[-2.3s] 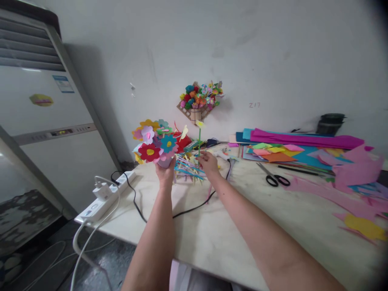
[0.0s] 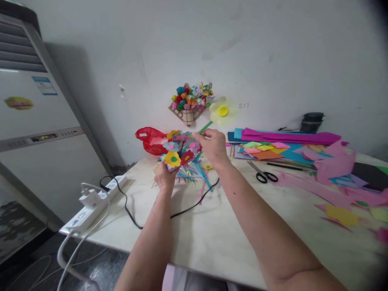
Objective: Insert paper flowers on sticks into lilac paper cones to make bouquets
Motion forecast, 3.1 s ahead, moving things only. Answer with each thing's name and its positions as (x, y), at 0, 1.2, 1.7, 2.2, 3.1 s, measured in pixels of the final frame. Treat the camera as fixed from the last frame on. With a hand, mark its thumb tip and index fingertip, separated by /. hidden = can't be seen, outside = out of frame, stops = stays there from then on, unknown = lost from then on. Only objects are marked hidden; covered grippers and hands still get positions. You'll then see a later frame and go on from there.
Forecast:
pale yellow paper flower on green stick: (218, 116) (210, 123) (212, 119) (211, 119) (205, 124)
right hand: (194, 131)/(197, 139) (190, 138)/(194, 145) (191, 137)/(195, 143) (190, 137)/(196, 145) (187, 141)/(191, 148)

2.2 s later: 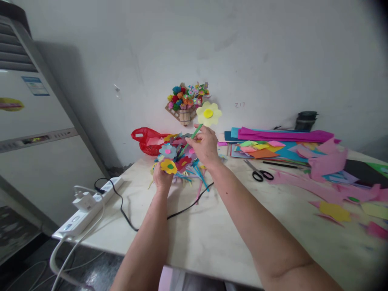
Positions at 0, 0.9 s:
pale yellow paper flower on green stick: (206, 119) (200, 124)

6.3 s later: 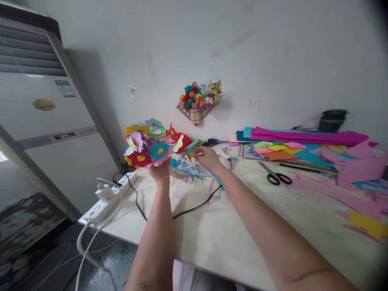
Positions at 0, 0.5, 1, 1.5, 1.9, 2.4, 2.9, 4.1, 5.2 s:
paper flower bouquet in lilac cone: (153, 148) (161, 146) (160, 147) (156, 147) (156, 147) (156, 148) (155, 147) (141, 151) (151, 148)
pale yellow paper flower on green stick: hidden (175, 139) (167, 140) (154, 138) (153, 140) (148, 146) (139, 147) (114, 151) (129, 146)
left hand: (166, 156)/(152, 151) (171, 157)/(167, 156) (173, 158)/(165, 156) (168, 158)/(164, 158) (165, 158)/(164, 160) (161, 159)/(165, 160) (158, 161)/(166, 161) (143, 161)/(157, 161) (149, 160)/(163, 162)
right hand: (194, 154)/(192, 155) (191, 159)/(191, 161) (198, 162)/(196, 163) (200, 167)/(197, 167) (195, 176)/(193, 175) stops

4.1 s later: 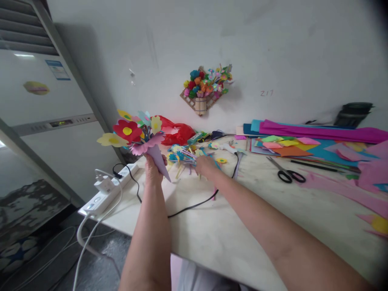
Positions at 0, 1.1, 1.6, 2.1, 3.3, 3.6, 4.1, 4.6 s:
paper flower bouquet in lilac cone: (142, 141) (153, 139) (154, 139) (161, 138) (181, 139) (184, 139) (186, 136) (186, 137)
pale yellow paper flower on green stick: (112, 140) (128, 135) (129, 136) (158, 129) hidden hidden (189, 133) (189, 133)
yellow green-centered paper flower on lilac stick: hidden hidden hidden hidden (227, 115) (246, 105) (254, 102) (252, 106)
left hand: (144, 153)/(159, 153) (151, 152)/(166, 154) (154, 154)/(166, 156) (171, 153)/(167, 154) (185, 155)/(177, 150) (185, 154)/(177, 150) stops

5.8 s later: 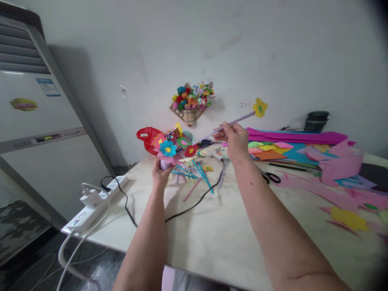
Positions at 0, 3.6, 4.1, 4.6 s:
yellow green-centered paper flower on lilac stick: (253, 112) (206, 137) (204, 138) hidden
right hand: (224, 120)/(221, 126) (192, 144)/(189, 148) (189, 149)/(188, 150) unknown

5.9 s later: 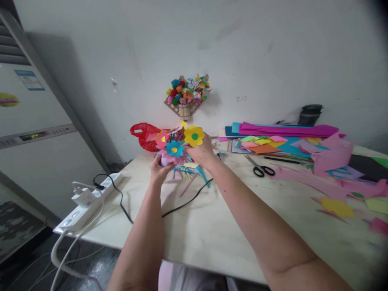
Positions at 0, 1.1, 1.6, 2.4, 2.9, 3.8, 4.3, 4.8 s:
paper flower bouquet in lilac cone: (173, 147) (173, 147) (173, 147) (173, 146) (172, 146) (173, 146) (168, 143) (161, 144)
yellow green-centered paper flower on lilac stick: (194, 137) (192, 138) (188, 141) (184, 142) (183, 139) (183, 139) (183, 145) (175, 147)
left hand: (176, 163)/(168, 158) (175, 163)/(168, 157) (175, 162)/(168, 158) (174, 163)/(167, 158) (173, 163)/(167, 158) (174, 163)/(168, 157) (172, 160)/(163, 155) (168, 159)/(156, 154)
right hand: (184, 144)/(182, 141) (182, 147)/(181, 138) (183, 148)/(181, 136) (179, 147)/(180, 129) (179, 148)/(179, 132) (180, 149)/(177, 135) (185, 147)/(180, 139) (178, 145)/(178, 149)

